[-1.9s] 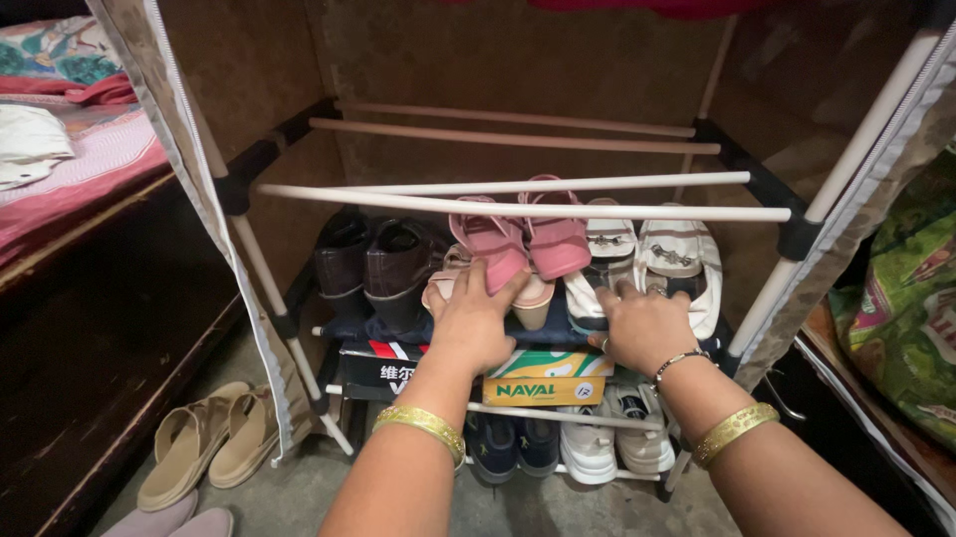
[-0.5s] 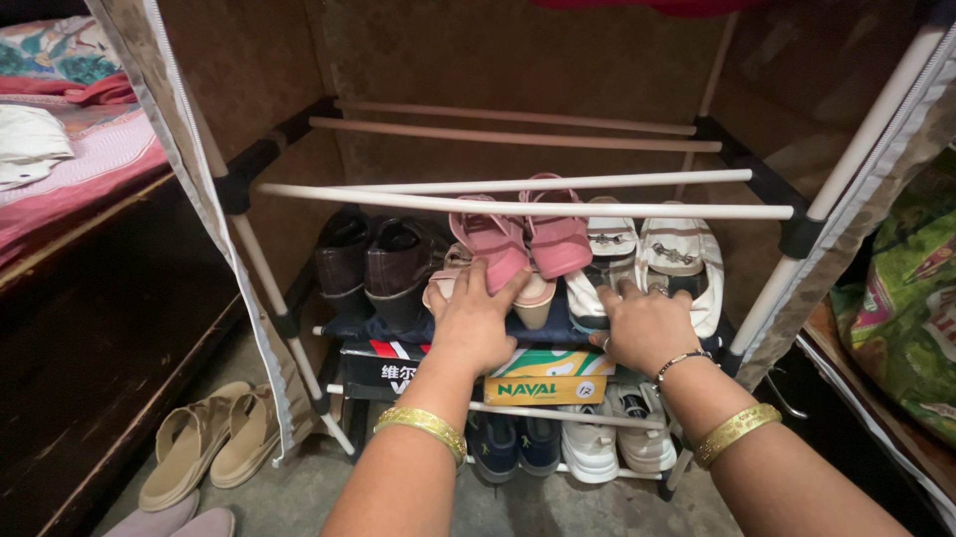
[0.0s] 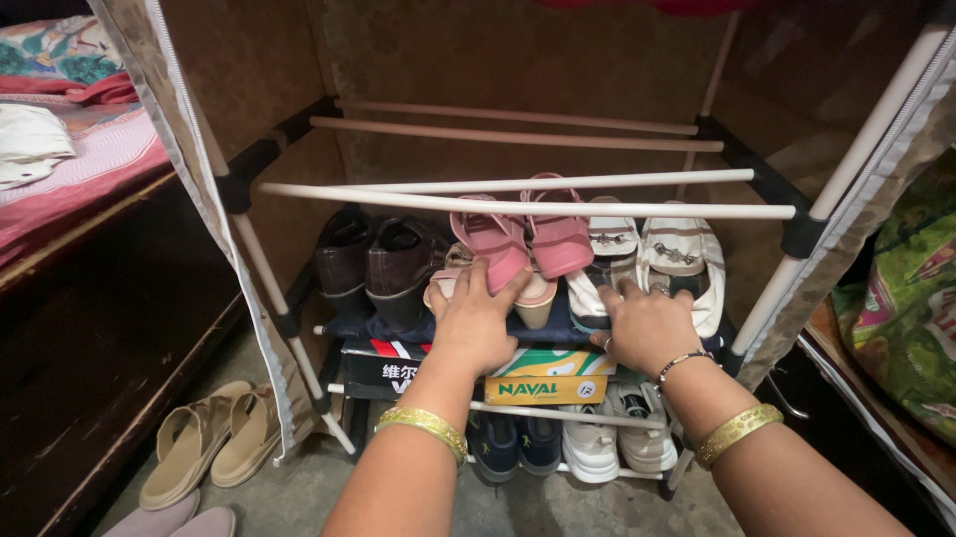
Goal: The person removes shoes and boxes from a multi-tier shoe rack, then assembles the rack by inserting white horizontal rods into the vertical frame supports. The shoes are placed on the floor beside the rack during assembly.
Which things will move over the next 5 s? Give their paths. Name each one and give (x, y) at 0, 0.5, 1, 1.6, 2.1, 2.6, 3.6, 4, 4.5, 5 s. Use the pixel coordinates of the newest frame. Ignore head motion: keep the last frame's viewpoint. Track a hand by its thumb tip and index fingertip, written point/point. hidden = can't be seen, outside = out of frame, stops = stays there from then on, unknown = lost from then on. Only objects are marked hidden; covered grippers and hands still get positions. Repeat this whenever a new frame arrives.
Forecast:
pair of dark leather heeled shoes: (373, 268) (373, 268) (373, 268) (365, 284) (235, 413) (155, 477) outside stops
pair of pink sandals: (526, 237) (526, 237) (526, 237) (526, 237) (526, 237) (526, 237) (526, 237) (526, 237) (514, 240) (452, 259)
left hand: (506, 344)/(527, 268) (509, 344)/(518, 262) (396, 324)/(367, 243) (387, 299)/(354, 274) (230, 401)/(209, 354) (166, 530)/(161, 485) (475, 342)/(487, 262) (502, 327)/(498, 248) (467, 296)/(475, 266) (379, 320)/(387, 290)
right hand: (596, 344)/(606, 292) (597, 336)/(602, 267) (457, 354)/(438, 283) (421, 338)/(421, 260) (284, 443)/(319, 311) outside/(191, 478) (542, 331)/(522, 258) (558, 311)/(528, 252) (529, 320)/(523, 263) (491, 308)/(490, 292)

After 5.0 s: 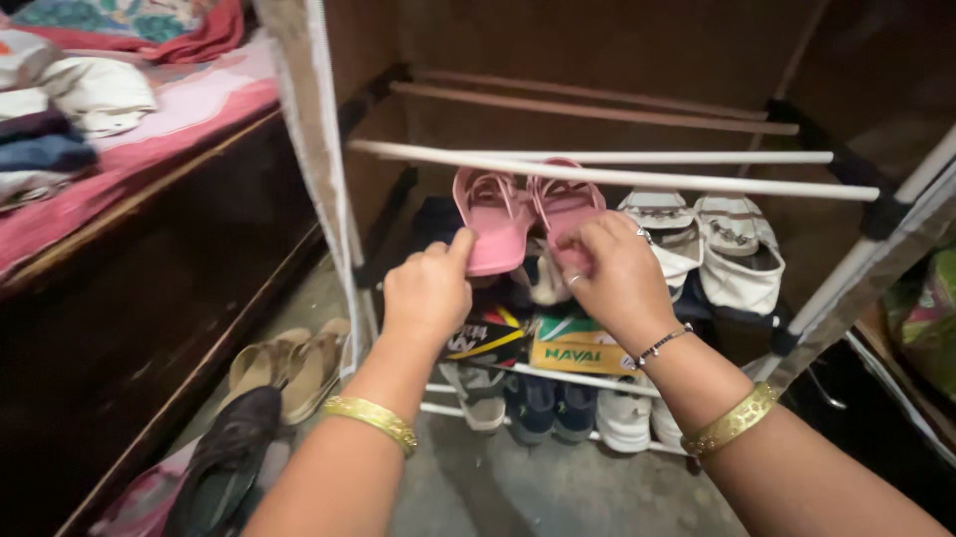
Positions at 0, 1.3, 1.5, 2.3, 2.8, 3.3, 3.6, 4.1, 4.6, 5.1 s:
pair of pink sandals: (526, 216) (317, 380) (329, 384) (327, 398) stops
beige block-heel sandal: hidden (262, 402) (265, 413) (283, 464) stops
beige block-heel sandal: (547, 276) (547, 276) (547, 276) (541, 251) (535, 235) (348, 285) (129, 356) (159, 446) (149, 477) (149, 477)
white loafer with metal buckle: (662, 236) (662, 236) (662, 236) (662, 236) (641, 240) (439, 277) (209, 327) (241, 463) (234, 447) (234, 447)
blue embellished slipper: hidden hidden hidden hidden hidden (505, 343) (469, 499) stops
left hand: (456, 267)/(466, 240) (291, 453)/(302, 417) (312, 421)/(309, 376) (600, 309)/(596, 244) (559, 254)/(539, 212) (330, 293)/(330, 254) (85, 389)/(83, 331) (193, 480)/(192, 439) (392, 407)/(391, 358) (633, 353)/(643, 286)
right hand: (565, 260)/(566, 244) (336, 466)/(330, 419) (376, 422)/(367, 379) (635, 319)/(635, 257) (630, 311)/(628, 257) (448, 334)/(441, 262) (194, 391)/(208, 316) (275, 495)/(247, 444) (491, 393)/(486, 346) (705, 317)/(732, 254)

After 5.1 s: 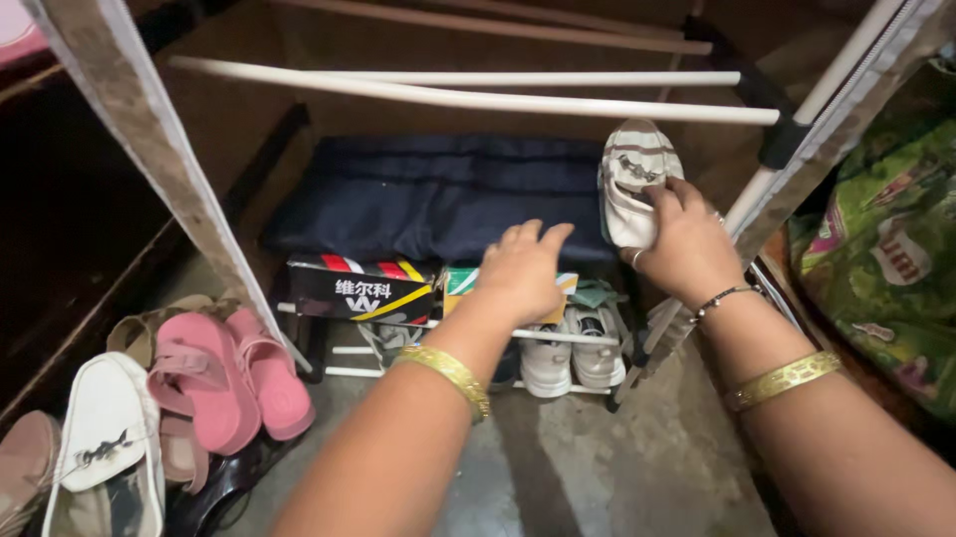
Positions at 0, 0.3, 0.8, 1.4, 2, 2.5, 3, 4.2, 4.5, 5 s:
white loafer with metal buckle: (639, 182) (606, 189) (526, 213) (307, 260) outside outside outside stops
blue embellished slipper: hidden (654, 162) (623, 192) (466, 234) (69, 424) (106, 390) (81, 422) stops
black shoebox with red and yellow stripes: (363, 289) (363, 289) (363, 289) (363, 289) (363, 289) (363, 289) (362, 279) (316, 331) (396, 373) (706, 463)
left hand: (554, 293)/(564, 224) (598, 219)/(547, 191) (513, 230)/(491, 199) (260, 265)/(266, 222) outside (113, 421)/(63, 389) (404, 293)/(361, 268) (294, 343)/(224, 358) (318, 384)/(283, 329) (634, 467)/(582, 404)
right hand: (624, 252)/(650, 185) (608, 244)/(632, 211) (619, 232)/(639, 197) (497, 252)/(487, 216) (75, 470)/(101, 400) (292, 375)/(294, 359) (528, 282)/(519, 275) (482, 322)/(478, 310) (497, 349)/(514, 319) (757, 451)/(792, 423)

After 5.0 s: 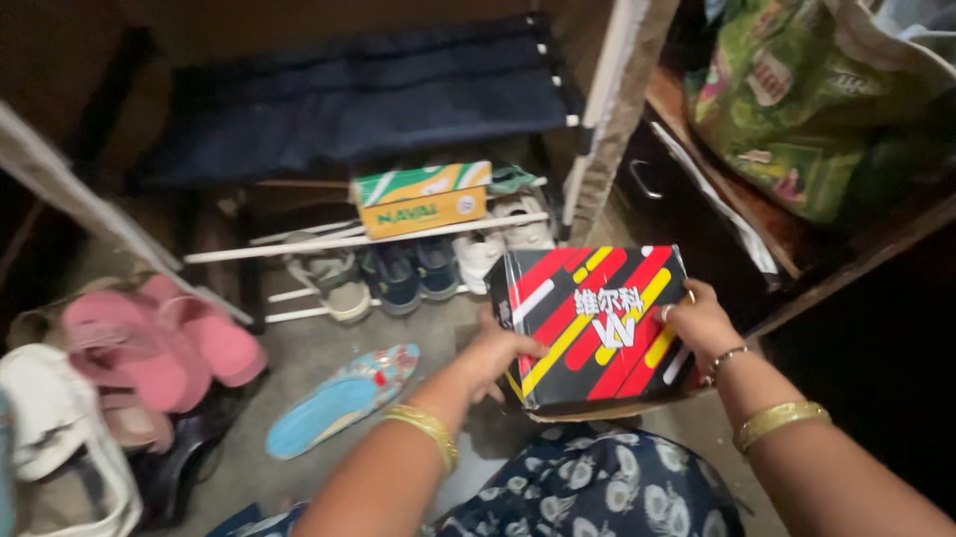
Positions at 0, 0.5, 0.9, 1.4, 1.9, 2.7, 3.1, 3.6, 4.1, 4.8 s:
black shoebox with red and yellow stripes: (595, 328) (649, 340) (551, 336) stops
green and yellow NAVAL shoebox: (423, 198) (423, 198) (431, 213) (419, 216) (383, 284) (688, 284) (668, 308) (666, 281) stops
mint green cloth: (514, 180) (514, 180) (514, 180) (514, 180) (514, 180) (514, 180) (514, 180) (481, 197) (472, 208) outside
left hand: (542, 349)/(496, 309) (571, 337)/(568, 321) (373, 202)/(348, 196) (350, 164)/(355, 168) (288, 282)/(318, 287) (652, 339)/(602, 291) (600, 343)/(587, 308) (413, 257)/(398, 233) (396, 218)/(384, 226) outside
right hand: (655, 312)/(685, 282) (609, 281)/(615, 263) (492, 196)/(484, 208) (487, 173)/(470, 200) (505, 260)/(492, 299) (774, 258)/(767, 247) (638, 282)/(639, 261) (493, 213)/(512, 193) (482, 200)/(458, 188) (382, 380)/(370, 361)

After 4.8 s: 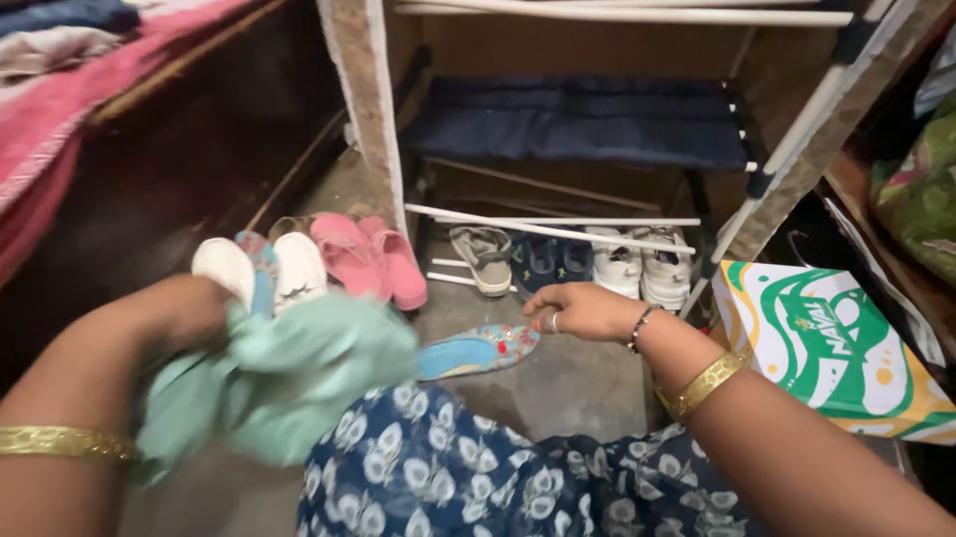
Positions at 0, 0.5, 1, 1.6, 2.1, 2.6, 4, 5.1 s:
mint green cloth: (291, 380) (218, 465) stops
grey sneaker: (484, 257) (484, 257) (484, 257) (483, 253) (473, 281) (265, 208) (251, 269) (251, 269)
pair of navy sneakers: (551, 261) (551, 261) (551, 261) (551, 261) (551, 261) (551, 261) (547, 265) (219, 168)
left hand: (214, 344)/(222, 330) (390, 280)/(389, 252) (483, 296)/(468, 262) (484, 301)/(466, 272) (519, 314)/(499, 264) (326, 263)/(304, 235) (505, 314)/(492, 281) (188, 270)/(171, 262)
right hand: (540, 327)/(528, 313) (555, 374)/(545, 353) (566, 359)/(561, 336) (497, 289)/(511, 275) (501, 297)/(513, 286) (416, 321)/(410, 293) (542, 287)/(560, 279) (286, 179)/(293, 181)

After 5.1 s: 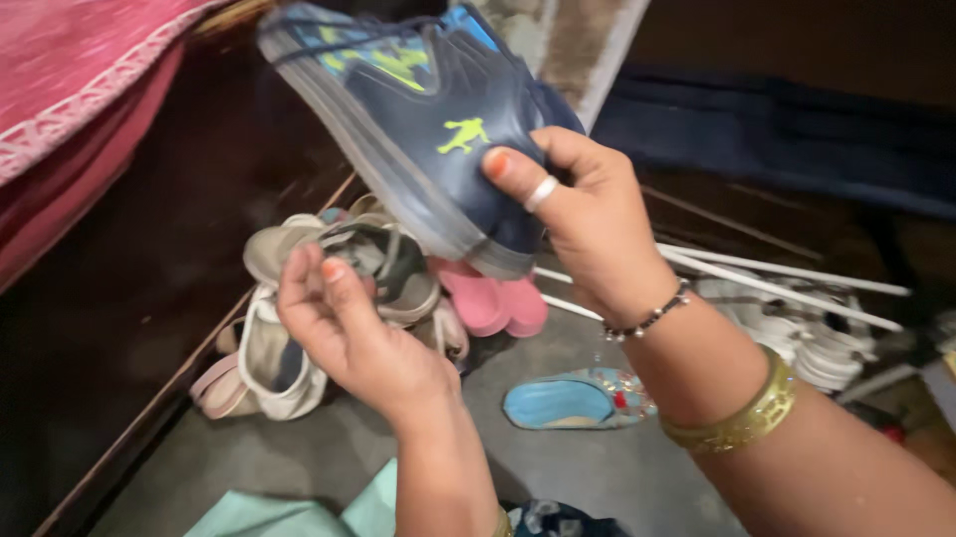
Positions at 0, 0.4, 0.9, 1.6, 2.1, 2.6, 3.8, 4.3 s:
pair of navy sneakers: (426, 134) (236, 362) (233, 511) (373, 458) stops
pair of white sneakers: (784, 331) (784, 331) (784, 331) (784, 331) (796, 326) (777, 333) outside outside
left hand: (327, 271)/(299, 251) (110, 400)/(162, 345) outside (688, 365)/(644, 287) (639, 393)/(624, 334) (650, 389)/(632, 346) outside (400, 408)/(353, 340)
right hand: (498, 166)/(493, 169) (339, 454)/(338, 395) (383, 516)/(320, 484) (758, 422)/(768, 371) (782, 377)/(792, 330) (760, 356)/(787, 332) outside (611, 497)/(592, 427)

